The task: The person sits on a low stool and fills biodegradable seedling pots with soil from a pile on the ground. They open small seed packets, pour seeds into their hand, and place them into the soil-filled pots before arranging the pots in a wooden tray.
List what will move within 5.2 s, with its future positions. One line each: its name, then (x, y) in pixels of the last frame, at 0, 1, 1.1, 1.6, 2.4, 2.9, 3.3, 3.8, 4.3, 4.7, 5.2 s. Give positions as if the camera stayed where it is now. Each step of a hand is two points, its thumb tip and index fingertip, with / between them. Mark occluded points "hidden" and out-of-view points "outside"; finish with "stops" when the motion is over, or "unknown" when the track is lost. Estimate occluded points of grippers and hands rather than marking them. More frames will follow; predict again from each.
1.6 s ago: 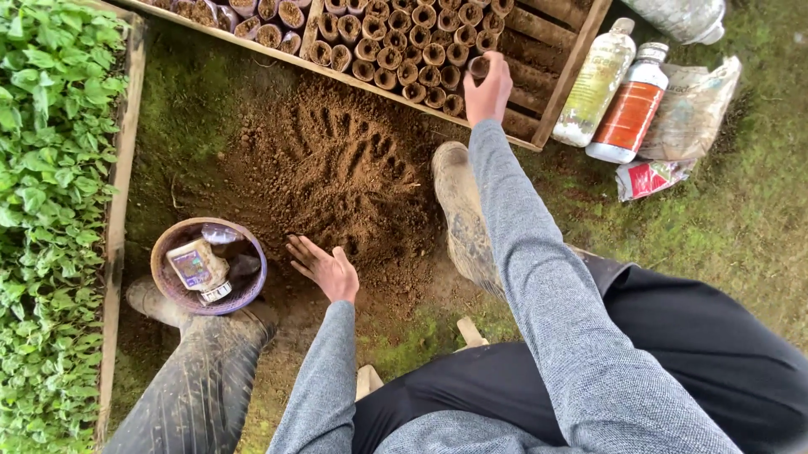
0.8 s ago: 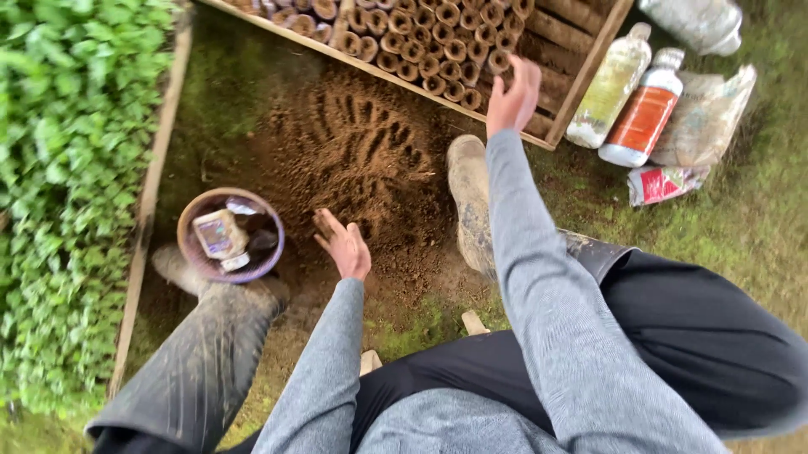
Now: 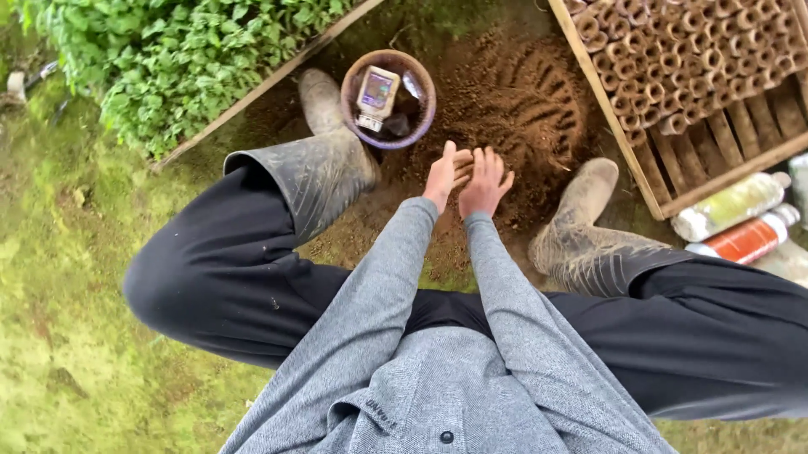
small plastic seedling pot: hidden (397, 116) (401, 112) (470, 122) (548, 141) (557, 140) (544, 146) (541, 136) (550, 128) (550, 130) (503, 99)
left hand: (449, 139)/(467, 151) (412, 169)/(415, 159) (412, 163)/(415, 154) (459, 121)/(466, 117) (533, 120)/(542, 109) (552, 143)/(565, 110) (539, 139)/(551, 114) (537, 122)/(538, 102) (543, 127)/(534, 96) (551, 135)/(543, 98) (502, 81)/(485, 46)
right hand: (479, 175)/(479, 142) (411, 109)/(413, 112) (416, 111)/(415, 111) (482, 122)/(481, 128) (559, 147)/(559, 139) (563, 140)/(558, 137) (559, 142)/(554, 151) (555, 138)/(549, 141) (551, 135)/(561, 124) (543, 133)/(544, 126) (488, 213)/(479, 183)

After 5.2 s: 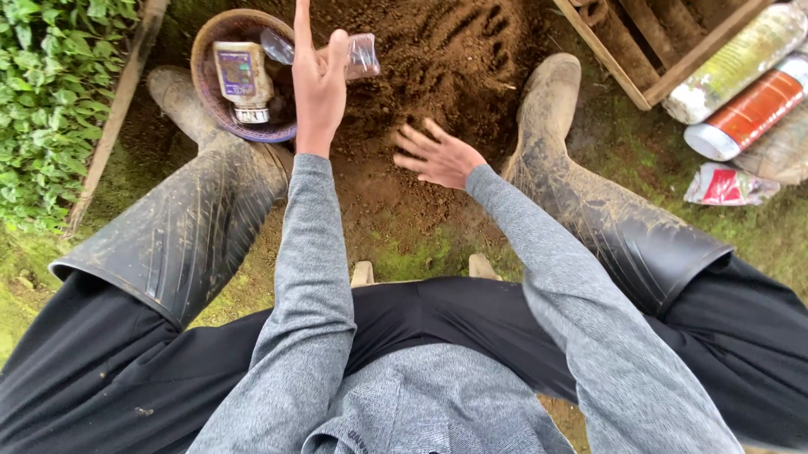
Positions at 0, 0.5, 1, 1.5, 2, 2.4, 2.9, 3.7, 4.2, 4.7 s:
small plastic seedling pot: (357, 57) (341, 83) (376, 127) (384, 127) (379, 117) (357, 127) (382, 122) (368, 130) (376, 124) (365, 131)
left hand: (342, 35)/outside (307, 41)/(291, 1) (394, 153)/(387, 140) (397, 141)/(381, 150) (391, 134)/(381, 145) (369, 150)/(357, 156) (390, 136)/(380, 147) (377, 150)/(369, 163) (384, 144)/(377, 154) (378, 151)/(368, 160)
right hand: (417, 179)/(391, 153) (410, 125)/(383, 121) (411, 112)/(389, 97) (398, 123)/(372, 100) (384, 100)/(368, 87) (391, 130)/(369, 96) (406, 124)/(376, 92) (393, 108)/(382, 100) (390, 126)/(362, 95) (368, 115)/(350, 96)

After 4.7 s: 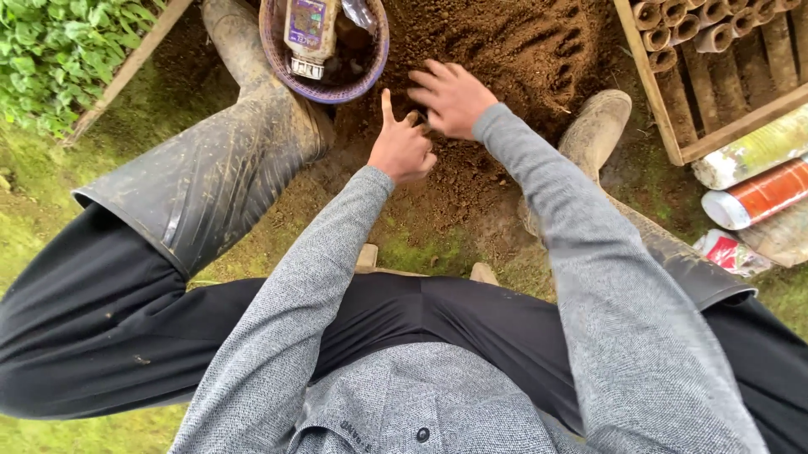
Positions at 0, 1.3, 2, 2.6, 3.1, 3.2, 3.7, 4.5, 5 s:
small plastic seedling pot: (415, 125) (421, 133) (433, 133) (411, 127) (428, 122) (429, 121) (417, 127) (424, 110) (442, 106)
left hand: (425, 148)/(410, 155) (430, 155)/(412, 165) (448, 152)/(436, 154) (419, 155)/(407, 160) (435, 149)/(423, 151) (438, 147)/(426, 149) (431, 135)/(429, 145) (409, 86)/(430, 101) (431, 81)/(450, 98)
right hand: (425, 110)/(411, 86) (439, 144)/(449, 95) (446, 134)/(430, 111) (427, 131)/(436, 82) (443, 127)/(421, 91) (447, 123)/(427, 87) (450, 119)/(431, 102) (446, 136)/(437, 95) (450, 118)/(452, 91)

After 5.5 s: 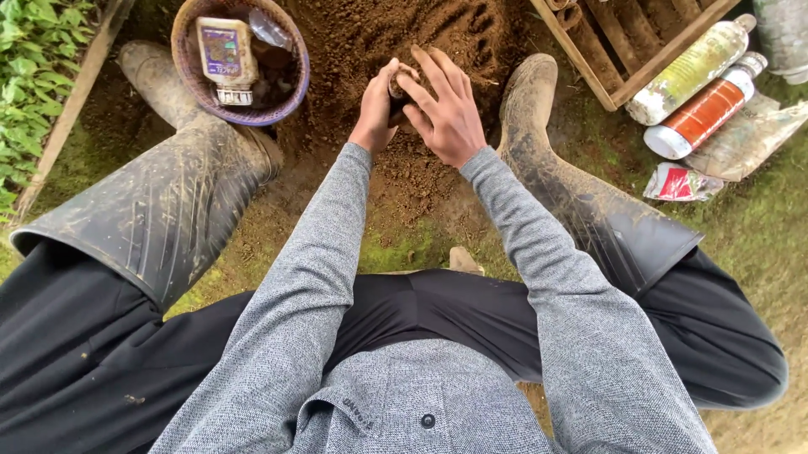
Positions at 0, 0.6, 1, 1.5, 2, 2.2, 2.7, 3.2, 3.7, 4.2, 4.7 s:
small plastic seedling pot: (399, 88) (396, 80) (393, 76) (377, 64) (354, 70) (349, 73) (371, 77) (387, 90) (380, 98) stops
left hand: (394, 62)/(414, 77) (393, 58)/(404, 81) (389, 51)/(404, 64) (371, 39)/(387, 52) (339, 52)/(358, 58) (336, 54)/(351, 62) (361, 52)/(379, 54) (382, 63)/(397, 74) (372, 76)/(388, 88) (375, 77)/(389, 90) (369, 73)/(385, 88)
right hand: (403, 102)/(399, 74) (405, 93)/(412, 86) (393, 93)/(403, 84) (376, 86)/(373, 61) (391, 70)/(389, 39) (392, 101)/(379, 86) (372, 83)/(368, 52) (383, 113)/(396, 75) (374, 117)/(373, 87) (380, 117)/(379, 86) (376, 116)/(373, 94)

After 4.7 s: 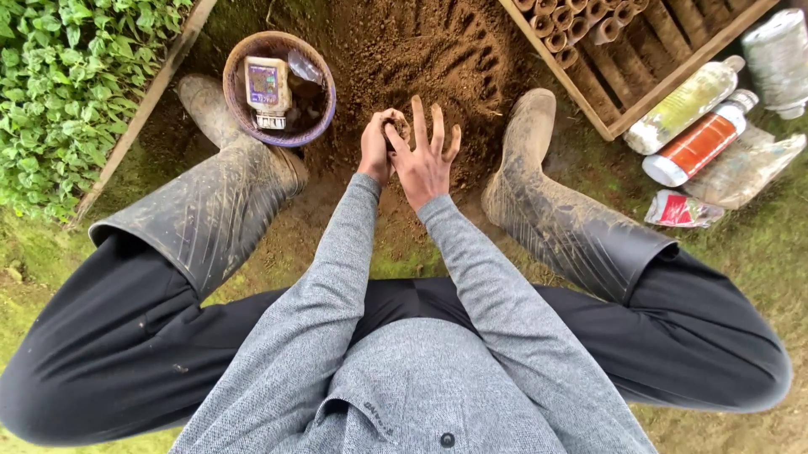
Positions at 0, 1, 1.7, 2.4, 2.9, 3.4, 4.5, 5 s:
left hand: (386, 109)/(399, 121) (375, 104)/(379, 116) (397, 111)/(409, 122) (397, 119)/(404, 130) (394, 122)/(404, 131) (391, 118)/(402, 122) (371, 111)/(381, 115) (374, 105)/(386, 111)
right hand: (391, 145)/(388, 126) (378, 124)/(377, 109) (398, 146)/(395, 122) (398, 147)/(399, 123) (398, 149)/(396, 128) (391, 146)/(387, 124) (377, 129)/(388, 102) (381, 136)/(377, 112)

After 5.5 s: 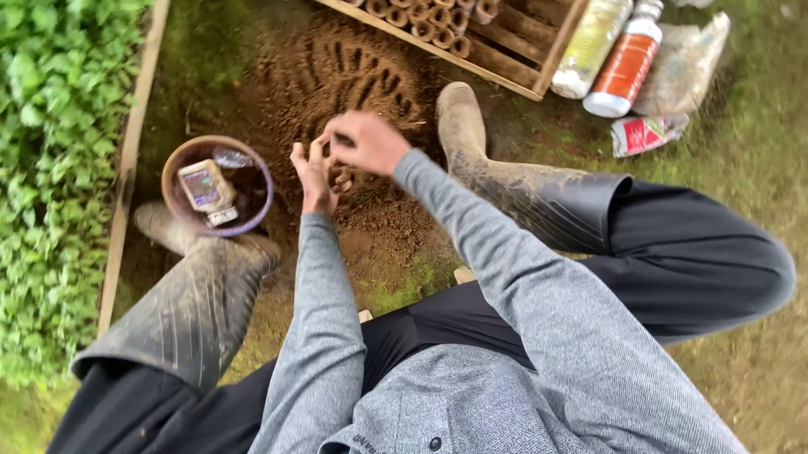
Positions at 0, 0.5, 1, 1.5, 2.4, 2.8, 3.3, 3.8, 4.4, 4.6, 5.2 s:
small plastic seedling pot: (341, 140) (511, 24) (502, 18) (500, 28) (461, 26) stops
left hand: (300, 141)/(328, 134) (347, 165)/(311, 155) (349, 166)/(311, 156) (347, 170)/(311, 161) (328, 207)/(304, 194) (332, 205)/(313, 193) (314, 211)/(308, 203) (258, 222)/(265, 217) (200, 217)/(196, 204) (219, 208)/(219, 194) (267, 204)/(266, 211)
right hand: (335, 147)/(329, 136) (499, 20)/(512, 5) (490, 20)/outside (493, 28)/(496, 10) (260, 182)/(254, 178) (259, 176)/(266, 179) (274, 172)/(269, 169) (271, 175)/(270, 166) (265, 175)/(261, 168) (266, 176)/(262, 169) (257, 171)/(260, 168)

